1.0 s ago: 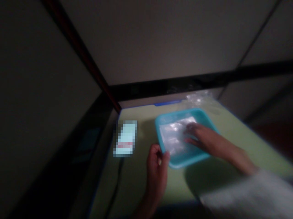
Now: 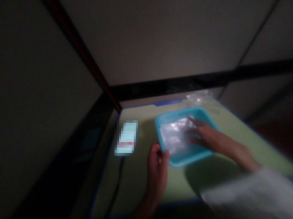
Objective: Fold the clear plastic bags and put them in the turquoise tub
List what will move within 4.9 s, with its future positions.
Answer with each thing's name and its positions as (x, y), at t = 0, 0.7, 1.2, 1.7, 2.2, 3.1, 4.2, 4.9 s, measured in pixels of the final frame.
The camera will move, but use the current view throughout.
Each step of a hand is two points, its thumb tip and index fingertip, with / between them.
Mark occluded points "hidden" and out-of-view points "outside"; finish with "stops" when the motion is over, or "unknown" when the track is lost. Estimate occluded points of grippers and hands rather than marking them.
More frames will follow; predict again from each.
turquoise plastic tub: (187, 136) hidden hidden (155, 111) stops
clear glove-shaped plastic bag: (188, 103) (188, 103) (186, 109) (184, 116) (175, 128) (179, 145) (191, 156) (184, 157)
right hand: (188, 140)/(185, 136) (207, 114)/(204, 116) unknown

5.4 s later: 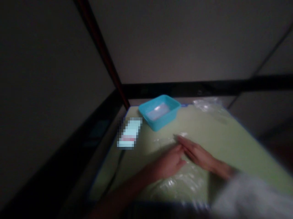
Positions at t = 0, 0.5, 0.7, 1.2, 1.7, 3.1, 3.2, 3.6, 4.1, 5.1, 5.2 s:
clear glove-shaped plastic bag: (178, 169) (178, 169) (178, 164) (181, 164) (183, 160) (180, 162) (180, 162) (180, 163) (180, 162) (182, 160) (182, 161)
left hand: (187, 163)/(192, 151) (162, 155)/(162, 141) (164, 153)/(161, 138) (180, 162)/(173, 145) (168, 165)/(168, 146) (163, 184)/(159, 154) (160, 174)/(155, 150) (182, 142)/(181, 131) (180, 142)/(178, 131) (170, 125)/(172, 128) unknown
right hand: (184, 150)/(176, 138) (184, 152)/(181, 137) (188, 145)/(189, 132) (189, 150)/(188, 136) (207, 152)/(204, 136) (202, 173)/(199, 148) (206, 168)/(203, 144) (187, 144)/(185, 129) (186, 148)/(185, 131) (201, 133)/(198, 128) (201, 134)/(196, 129)

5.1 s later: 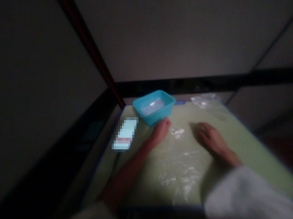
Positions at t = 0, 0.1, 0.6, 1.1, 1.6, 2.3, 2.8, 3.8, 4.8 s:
clear glove-shaped plastic bag: (180, 159) (180, 160) (180, 166) (181, 167) (181, 166) (178, 159) (176, 156) (174, 153) (175, 149)
right hand: (199, 131)/(196, 126) (199, 132)/(194, 127) (190, 151)/(184, 137) (187, 153)/(183, 137) (200, 149)/(198, 133) (193, 149)/(192, 133) (187, 150)/(186, 132) (185, 182)/(183, 181) (192, 174)/(184, 162)

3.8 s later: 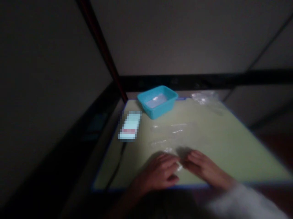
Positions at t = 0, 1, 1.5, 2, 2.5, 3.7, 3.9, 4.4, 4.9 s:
clear glove-shaped plastic bag: (175, 144) (176, 140) (175, 139) (175, 140) (176, 139) (178, 145) (176, 148) stops
left hand: (177, 179)/(179, 171) (171, 142)/(175, 134) (170, 142)/(175, 135) (185, 173)/(183, 152) (183, 172)/(184, 153) (158, 151)/(159, 140) (159, 146)/(159, 134) (169, 159)/(160, 137) (166, 158)/(164, 130)
right hand: (185, 168)/(183, 167) (192, 161)/(185, 151) (188, 165)/(182, 149) (191, 168)/(186, 149) (190, 173)/(184, 153) (199, 187)/(188, 168) (191, 207)/(177, 178) (202, 187)/(190, 168) (199, 179)/(187, 159)

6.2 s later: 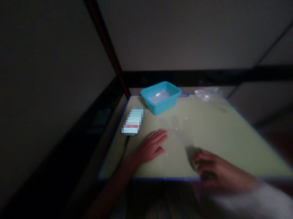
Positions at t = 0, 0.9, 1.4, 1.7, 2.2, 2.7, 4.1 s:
left hand: (164, 151)/(169, 137) (162, 141)/(166, 141) (170, 168)/(174, 152) (170, 160)/(177, 157) (173, 169)/(179, 167) (176, 182)/(180, 166) (167, 157)/(174, 152)
right hand: (201, 186)/(199, 180) (201, 161)/(194, 161) (203, 153)/(202, 155) (196, 166)/(188, 149) (191, 159)/(181, 150) (193, 165)/(182, 156) (191, 161)/(180, 153)

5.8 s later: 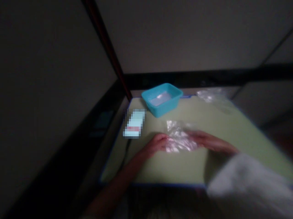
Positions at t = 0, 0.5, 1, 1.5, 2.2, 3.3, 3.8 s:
left hand: (171, 139)/(170, 140) (172, 144)/(166, 135) (173, 145)/(166, 135) (173, 145)/(166, 135) (172, 145)/(166, 135) (167, 150)/(161, 133) (166, 152)/(161, 130)

